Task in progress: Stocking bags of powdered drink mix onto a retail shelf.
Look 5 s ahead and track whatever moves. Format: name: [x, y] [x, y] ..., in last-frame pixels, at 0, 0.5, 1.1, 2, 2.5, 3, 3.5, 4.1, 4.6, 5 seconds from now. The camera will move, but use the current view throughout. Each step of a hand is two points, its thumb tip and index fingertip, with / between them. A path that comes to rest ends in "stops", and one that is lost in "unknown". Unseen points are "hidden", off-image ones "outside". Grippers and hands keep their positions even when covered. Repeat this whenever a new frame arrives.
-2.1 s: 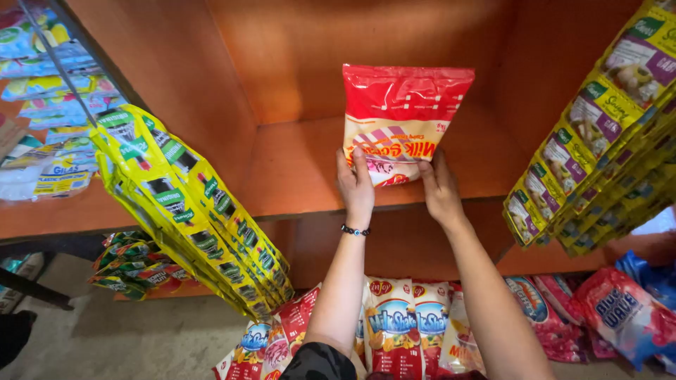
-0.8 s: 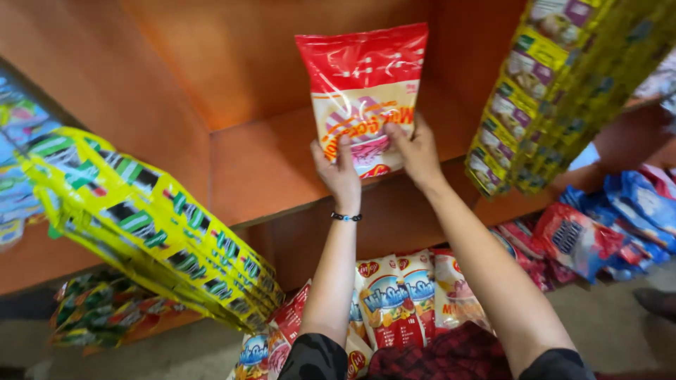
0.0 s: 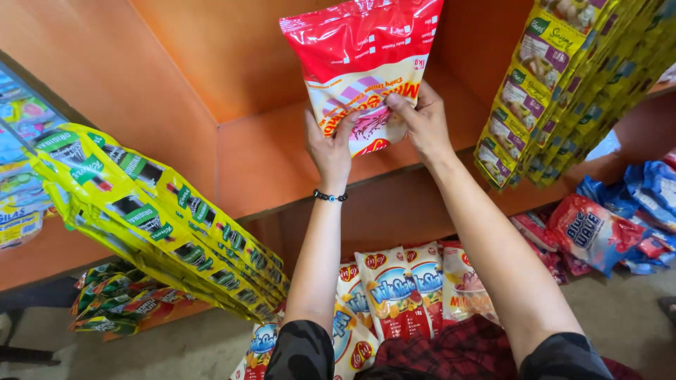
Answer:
red and white Milk Scramble bag: [364, 76] [359, 78] [353, 81] [352, 101] [352, 142] [345, 145] [358, 152] [358, 156] [359, 130] [362, 121]
left hand: [354, 111]/[325, 96] [352, 111]/[318, 96] [349, 111]/[310, 98] [341, 107]/[317, 92] [307, 117]/[309, 114] [300, 117]/[284, 109] [352, 141]/[325, 121] [328, 153]/[294, 133] [340, 124]/[335, 116] [315, 94]/[317, 99]
right hand: [391, 96]/[390, 82] [387, 99]/[386, 82] [384, 90]/[391, 65] [384, 101]/[392, 76] [390, 151]/[392, 128] [384, 149]/[389, 127] [393, 148]/[392, 141] [381, 146]/[381, 143] [391, 129]/[398, 100] [404, 78]/[392, 98]

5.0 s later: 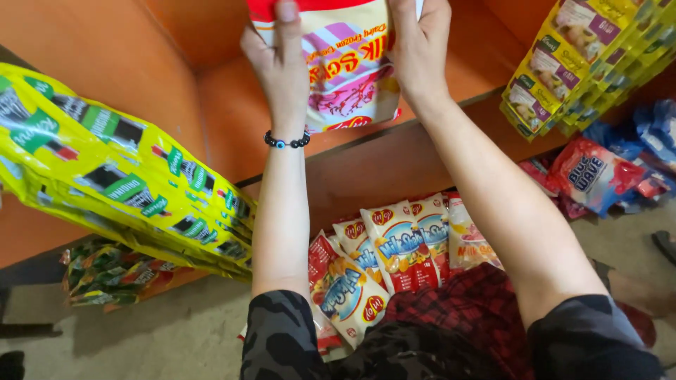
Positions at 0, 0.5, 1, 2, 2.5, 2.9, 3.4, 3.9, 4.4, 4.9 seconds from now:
red and white Milk Scramble bag: [346, 51] [346, 67] [335, 58] [249, 37] outside outside outside [213, 24] [250, 100] [250, 84]
left hand: [285, 13]/[288, 23] [263, 1]/outside [322, 72]/[288, 20] [199, 16]/[177, 8] [176, 5]/outside outside outside [157, 3]/outside [244, 60]/[227, 45] [269, 56]/[243, 30]
right hand: outside/[383, 17] outside/[407, 9] [398, 36]/[410, 26] [311, 77]/[320, 15] [293, 73]/[296, 21] [280, 70]/[275, 12] [272, 78]/[266, 35] [275, 100]/[261, 51] [287, 147]/[280, 105] [308, 145]/[284, 112]

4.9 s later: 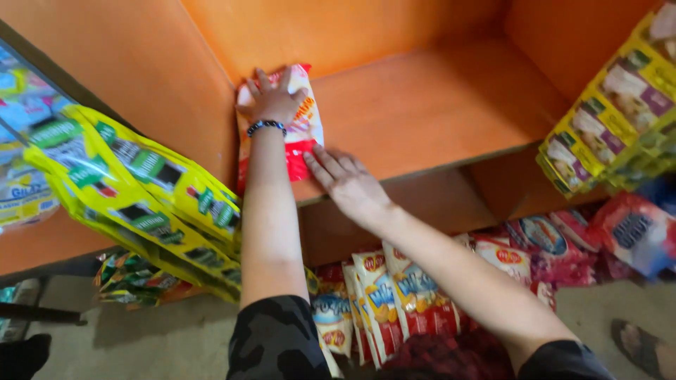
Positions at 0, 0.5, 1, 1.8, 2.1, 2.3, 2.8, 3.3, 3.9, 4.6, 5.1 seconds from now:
white and blue Milk Shake bag: [420, 290] [420, 290] [420, 290] [441, 269] [443, 262] [453, 263] [454, 198] [379, 121] [356, 91] [363, 73] [366, 69]
left hand: [308, 94]/[287, 69] [379, 179]/[327, 136] [389, 308]/[376, 291] [420, 283]/[407, 263] [419, 276]/[414, 253] [424, 289]/[414, 260] [413, 279]/[401, 240] [362, 149]/[363, 135] [380, 126]/[361, 97] [382, 99]/[350, 79] [381, 96]/[354, 79]
right hand: [335, 185]/[315, 153] [470, 232]/[469, 218] [478, 295]/[476, 289] [463, 300]/[460, 278] [460, 295]/[459, 269] [470, 303]/[468, 272] [481, 235]/[472, 202] [411, 133]/[413, 103] [414, 135]/[406, 103] [406, 133]/[396, 100] [395, 128]/[396, 93]

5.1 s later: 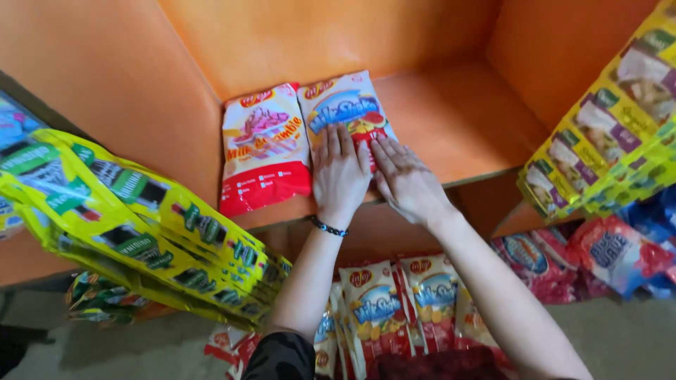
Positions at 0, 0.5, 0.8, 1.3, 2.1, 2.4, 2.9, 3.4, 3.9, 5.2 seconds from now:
white and blue Milk Shake bag: [346, 121] [343, 183] stops
red and white Milk Scramble bag: [470, 317] [470, 317] [470, 317] [471, 313] [483, 324] [476, 329] [461, 308] [437, 294] [228, 166] [224, 193]
left hand: [362, 143]/[337, 125] [373, 301]/[373, 285] [403, 347]/[401, 322] [454, 328]/[441, 314] [445, 315]/[444, 313] [437, 351]/[441, 339] [439, 342]/[435, 309] [418, 297]/[411, 276] [213, 131]/[180, 112] [233, 131]/[213, 113]
right hand: [376, 175]/[376, 142] [498, 296]/[498, 286] [501, 351]/[499, 345] [479, 345]/[487, 346] [544, 332]/[544, 329] [494, 351]/[472, 328] [484, 338]/[493, 292] [469, 321]/[494, 257] [292, 209]/[307, 158] [319, 235]/[283, 201]

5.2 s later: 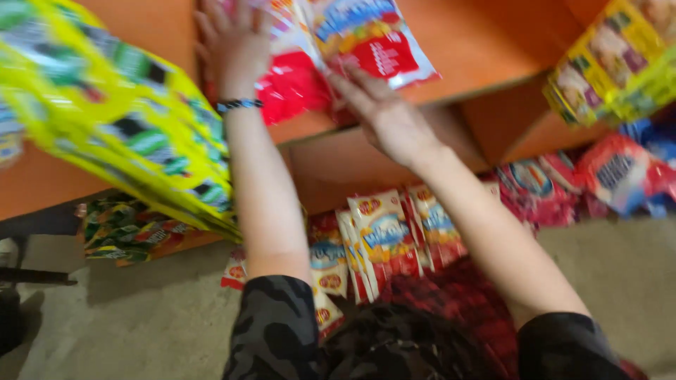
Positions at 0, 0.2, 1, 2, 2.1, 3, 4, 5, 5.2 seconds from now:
red and white Milk Scramble bag: [277, 58] [259, 56] stops
white and blue Milk Shake bag: [384, 237] [384, 237] [380, 224] [462, 158] [462, 127] [365, 39] [353, 28] [364, 62] [358, 62]
right hand: [370, 115]/[335, 72] [444, 144]/[438, 119] [400, 266]/[410, 244] [449, 217]/[453, 187] [461, 200]/[467, 166] [416, 114]/[428, 64] [417, 89]/[416, 65] [453, 159]/[462, 136] [473, 205]/[478, 194]

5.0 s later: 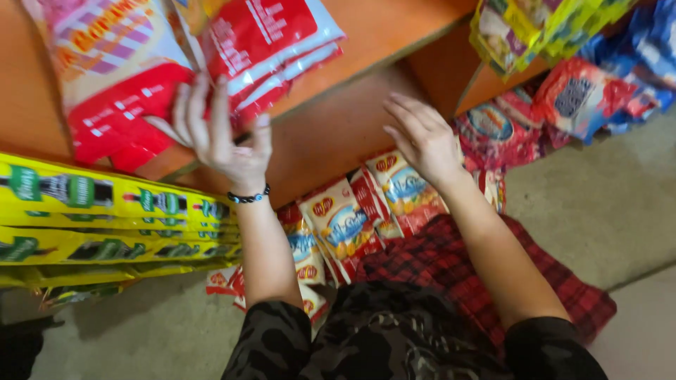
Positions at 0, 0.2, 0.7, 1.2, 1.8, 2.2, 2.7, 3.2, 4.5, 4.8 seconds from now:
white and blue Milk Shake bag: [491, 190] [491, 190] [491, 190] [491, 190] [491, 190] [491, 190] [485, 164] [600, 128] [449, 202] [423, 212]
left hand: [269, 110]/[226, 78] [321, 163]/[299, 138] [369, 220]/[355, 191] [363, 215]/[352, 189] [356, 218]/[347, 195] [355, 214]/[346, 191] [357, 213]/[347, 189] [446, 182]/[435, 155] [436, 225]/[403, 175] [417, 237]/[394, 209]
right hand: [390, 126]/[393, 99] [431, 166]/[434, 153] [461, 186]/[462, 179] [469, 195]/[482, 195] [500, 200]/[501, 199] [512, 163]/[511, 163] [458, 171]/[479, 165] [607, 124]/[619, 121] [487, 152]/[484, 163] [450, 183]/[448, 122]

